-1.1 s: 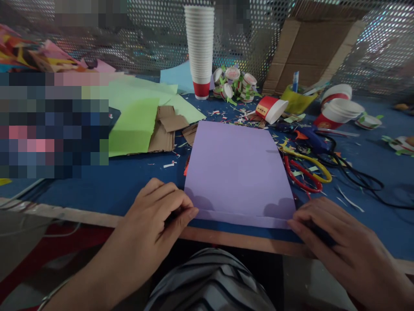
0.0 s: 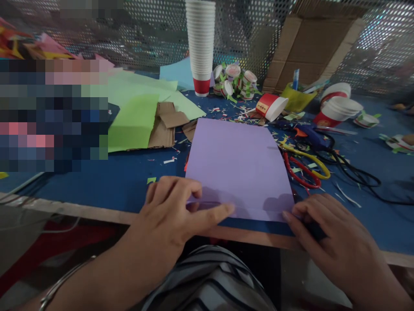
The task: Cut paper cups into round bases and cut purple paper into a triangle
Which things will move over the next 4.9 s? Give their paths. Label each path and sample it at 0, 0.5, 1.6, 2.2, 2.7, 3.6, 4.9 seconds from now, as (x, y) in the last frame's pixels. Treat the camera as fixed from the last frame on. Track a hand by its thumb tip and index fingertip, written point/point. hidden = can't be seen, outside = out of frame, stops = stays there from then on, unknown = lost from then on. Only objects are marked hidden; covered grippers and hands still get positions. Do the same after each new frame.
purple paper sheet: (238, 168) (237, 169) (237, 167) (236, 168) (236, 169) (236, 169) (267, 113)
left hand: (187, 212)/(228, 205) (225, 243)/(246, 211) (237, 236)/(255, 207) (204, 241)/(237, 211) (164, 241)/(200, 210) (222, 219)/(230, 209) (217, 106)/(202, 83)
right hand: (286, 216)/(293, 220) (289, 215)/(295, 218) (268, 249)/(264, 223) (274, 245)/(272, 221) (281, 240)/(288, 211) (309, 233)/(303, 214) (353, 94)/(359, 81)

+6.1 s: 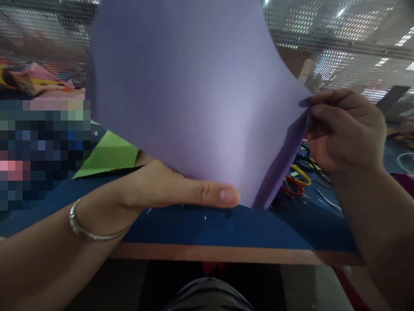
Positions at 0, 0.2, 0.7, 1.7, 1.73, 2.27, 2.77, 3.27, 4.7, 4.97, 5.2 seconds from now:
purple paper sheet: (197, 104) (208, 117) (131, 57) (123, 68) (122, 68) (116, 24) (95, 15) (92, 3) (175, 177) (174, 154) (201, 121)
scissors with red and yellow handles: (294, 180) (294, 180) (294, 180) (282, 168) (282, 168) (287, 143) (287, 136) (294, 126) hidden hidden hidden
right hand: (309, 114)/(314, 102) (308, 112)/(316, 100) (269, 148)/(270, 146) (276, 171)/(275, 161) (276, 170)/(275, 161) (276, 146)/(277, 136) (272, 147)/(274, 142) (293, 122)/(281, 144) (258, 153)/(258, 137) (258, 140)/(267, 127) (257, 141)/(267, 125)

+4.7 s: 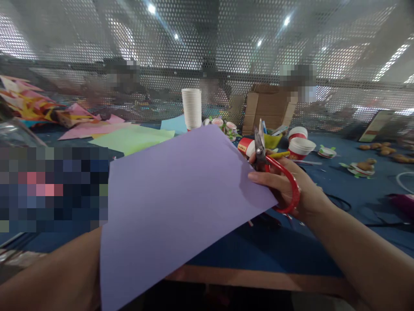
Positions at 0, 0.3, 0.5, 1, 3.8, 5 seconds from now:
purple paper sheet: (181, 199) (181, 179) (202, 153) (150, 122) (165, 145) (162, 146)
scissors with red and yellow handles: (268, 167) (270, 163) (269, 163) (248, 190) (254, 186) (253, 186)
right hand: (248, 178)/(250, 164) (248, 168)/(256, 156) (246, 169)/(255, 155) (242, 189)/(232, 193) (235, 178)/(245, 202) (229, 183)/(248, 208)

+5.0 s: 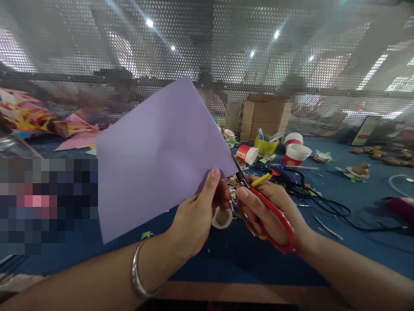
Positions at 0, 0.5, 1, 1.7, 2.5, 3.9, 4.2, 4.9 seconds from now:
purple paper sheet: (165, 157) (164, 157) (163, 157) (163, 162) (138, 135) (198, 137) (179, 116) (193, 138)
scissors with red and yellow handles: (256, 195) (255, 198) (261, 194) (261, 196) (254, 201) (288, 169) (278, 178) (267, 184)
right hand: (232, 193)/(252, 217) (238, 195)/(236, 204) (254, 187)/(238, 211) (246, 184)/(250, 222) (234, 205)/(241, 216) (262, 173)/(272, 163) (250, 184)/(260, 174) (256, 194)/(252, 185)

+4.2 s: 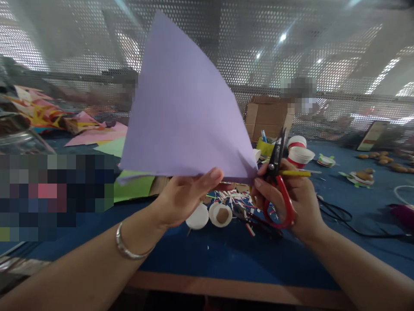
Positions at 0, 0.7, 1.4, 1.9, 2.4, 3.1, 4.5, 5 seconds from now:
purple paper sheet: (184, 117) (197, 138) (187, 136) (213, 155) (211, 156) (210, 155) (213, 155) (214, 157)
scissors with red and yellow handles: (278, 179) (267, 185) (253, 204) (254, 206) (252, 205) (251, 204) (252, 201) (251, 200)
left hand: (222, 167)/(220, 170) (203, 152)/(202, 153) (203, 152)/(204, 151) (213, 161)/(213, 159) (213, 159)/(211, 160) (213, 160)/(211, 160) (220, 171)/(214, 155) (220, 171)/(215, 156)
right hand: (251, 184)/(261, 175) (256, 194)/(252, 186) (251, 223)/(244, 211) (239, 223)/(248, 216) (238, 220)/(248, 213) (238, 215)/(240, 210) (233, 209)/(244, 210) (233, 215)/(247, 214)

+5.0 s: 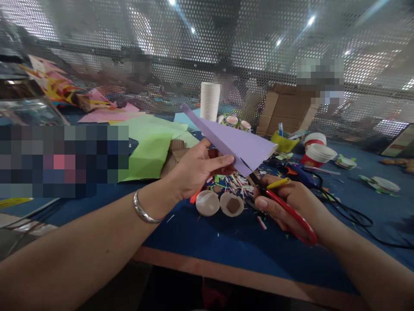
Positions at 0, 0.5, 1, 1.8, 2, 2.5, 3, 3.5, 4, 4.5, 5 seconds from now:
purple paper sheet: (232, 143) (237, 146) (238, 145) (240, 145) (240, 145) (240, 143) (242, 147) (240, 142) (243, 149) (241, 148) (245, 149)
left hand: (238, 158)/(232, 141) (245, 167)/(238, 149) (247, 168)/(239, 150) (241, 160)/(236, 145) (242, 160)/(235, 144) (244, 162)/(238, 142) (242, 159)/(238, 147) (246, 161)/(240, 144) (243, 159)/(238, 150) stops
right hand: (249, 205)/(260, 205) (256, 198)/(259, 205) (248, 195)/(270, 209) (247, 199)/(263, 205) (247, 198)/(260, 206) (245, 201)/(254, 204) (250, 196)/(264, 208) (246, 205)/(259, 206) (253, 200)/(260, 204) (251, 205)/(260, 206) (249, 203)/(256, 204)

